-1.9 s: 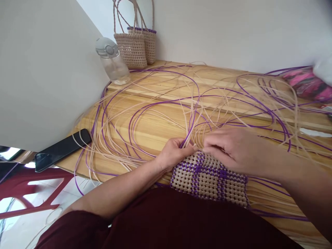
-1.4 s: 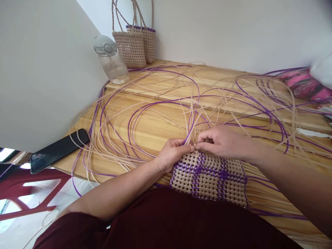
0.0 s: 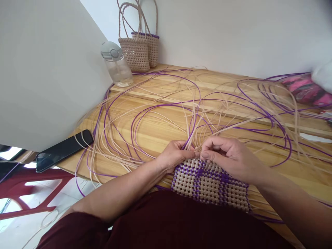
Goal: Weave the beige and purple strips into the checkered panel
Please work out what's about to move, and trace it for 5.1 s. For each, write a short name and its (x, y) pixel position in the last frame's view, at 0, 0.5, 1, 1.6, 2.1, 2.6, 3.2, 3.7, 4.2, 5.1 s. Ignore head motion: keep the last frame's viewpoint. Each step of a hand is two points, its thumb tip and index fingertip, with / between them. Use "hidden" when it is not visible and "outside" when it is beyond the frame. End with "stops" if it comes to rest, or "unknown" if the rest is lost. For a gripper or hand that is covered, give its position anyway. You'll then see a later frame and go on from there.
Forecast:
long beige weaving strip: (201, 149) (199, 146) (198, 149) (193, 147) (182, 138) (174, 141) (168, 128) (172, 131) (159, 90) hidden
right hand: (201, 155)/(204, 159) (200, 148)/(199, 147) (202, 150)/(198, 149) (199, 146)/(194, 146) (182, 136)/(184, 140) (174, 134)/(173, 143) (178, 126)/(174, 135) (178, 120)/(173, 126) (161, 100)/(164, 110) unknown

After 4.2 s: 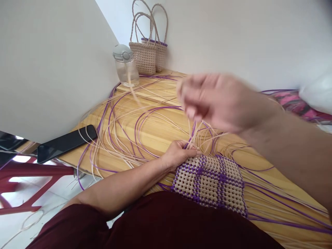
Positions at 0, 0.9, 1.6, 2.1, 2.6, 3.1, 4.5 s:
beige and purple checkered woven panel: (209, 183) (208, 182) (208, 181) (209, 179) (210, 176) (211, 176) (212, 177)
long beige weaving strip: (177, 93) hidden (168, 132) (188, 143) (181, 144) (189, 144) (199, 165)

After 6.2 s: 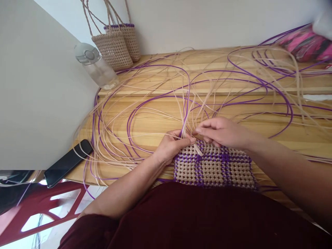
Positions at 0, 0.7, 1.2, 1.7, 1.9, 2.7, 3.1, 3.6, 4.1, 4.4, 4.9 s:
long beige weaving strip: (197, 147) (189, 120) (180, 135) (266, 85) (277, 97) (185, 130) (191, 129) (184, 125) (190, 136) (192, 139) (194, 152)
left hand: (198, 139)/(193, 141) (198, 140)/(192, 143) (190, 154)/(188, 141) (193, 148)/(190, 143) (195, 148)/(190, 147) (194, 148)/(193, 144) (191, 149)/(191, 147) (193, 150)/(189, 145) (194, 148)/(192, 144) (195, 149)/(193, 144) (194, 141)/(194, 142)
right hand: (196, 130)/(200, 137) (189, 105)/(191, 108) (176, 141)/(181, 140) (284, 75)/(271, 87) (284, 96)/(287, 103) (191, 132)/(185, 131) (194, 131)/(194, 133) (190, 127)/(184, 127) (196, 137)/(195, 139) (198, 140)/(190, 140) (188, 147)/(181, 138)

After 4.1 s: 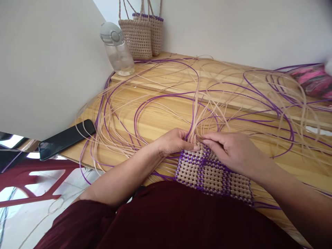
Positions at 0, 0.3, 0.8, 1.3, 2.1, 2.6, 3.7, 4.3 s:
long beige weaving strip: (200, 140) (201, 143) (201, 156) (198, 148) (197, 142) (200, 142) (207, 145) (201, 137)
left hand: (204, 152)/(201, 147) (206, 153)/(202, 148) (207, 145)/(203, 146) (210, 152)/(202, 147) (208, 151)/(198, 147) (205, 150)/(195, 141) (208, 143)/(203, 144) (204, 139)/(201, 141)
right hand: (207, 142)/(203, 144) (208, 145)/(198, 143) (197, 150)/(189, 139) (206, 133)/(197, 133) (195, 131)/(196, 133) (204, 142)/(204, 144) (211, 157)/(209, 154) (201, 137)/(205, 143)

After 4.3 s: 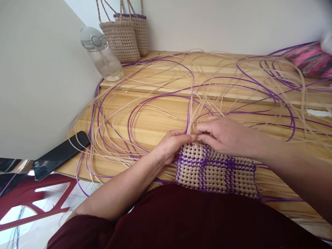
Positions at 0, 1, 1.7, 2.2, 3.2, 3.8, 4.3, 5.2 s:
long beige weaving strip: (197, 136) (196, 138) (194, 138) (195, 137) (187, 138) (178, 137) (169, 134) outside
left hand: (200, 138)/(198, 141) (205, 147)/(199, 143) (203, 147)/(197, 142) (205, 147)/(197, 143) (202, 145)/(194, 143) stops
right hand: (197, 136)/(203, 141) (199, 138)/(196, 135) (202, 138)/(193, 138) (200, 139)/(195, 137) (193, 137)/(191, 140) (193, 136)/(190, 139) (188, 141)/(185, 142) outside/(174, 30)

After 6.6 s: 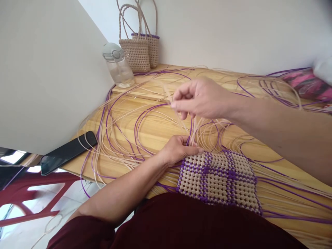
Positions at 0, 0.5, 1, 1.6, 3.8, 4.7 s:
long beige weaving strip: (172, 103) (186, 139) (179, 141) (197, 147) (184, 148) (198, 158)
left hand: (207, 152)/(200, 151) (206, 152)/(202, 147) (202, 148)/(198, 147) (199, 147)/(197, 148) (205, 143)/(202, 146) (200, 147)/(197, 148)
right hand: (173, 112)/(175, 115) (195, 140)/(192, 142) (187, 142)/(184, 146) (203, 145)/(202, 147) (180, 157)/(183, 150) (200, 165)/(201, 168)

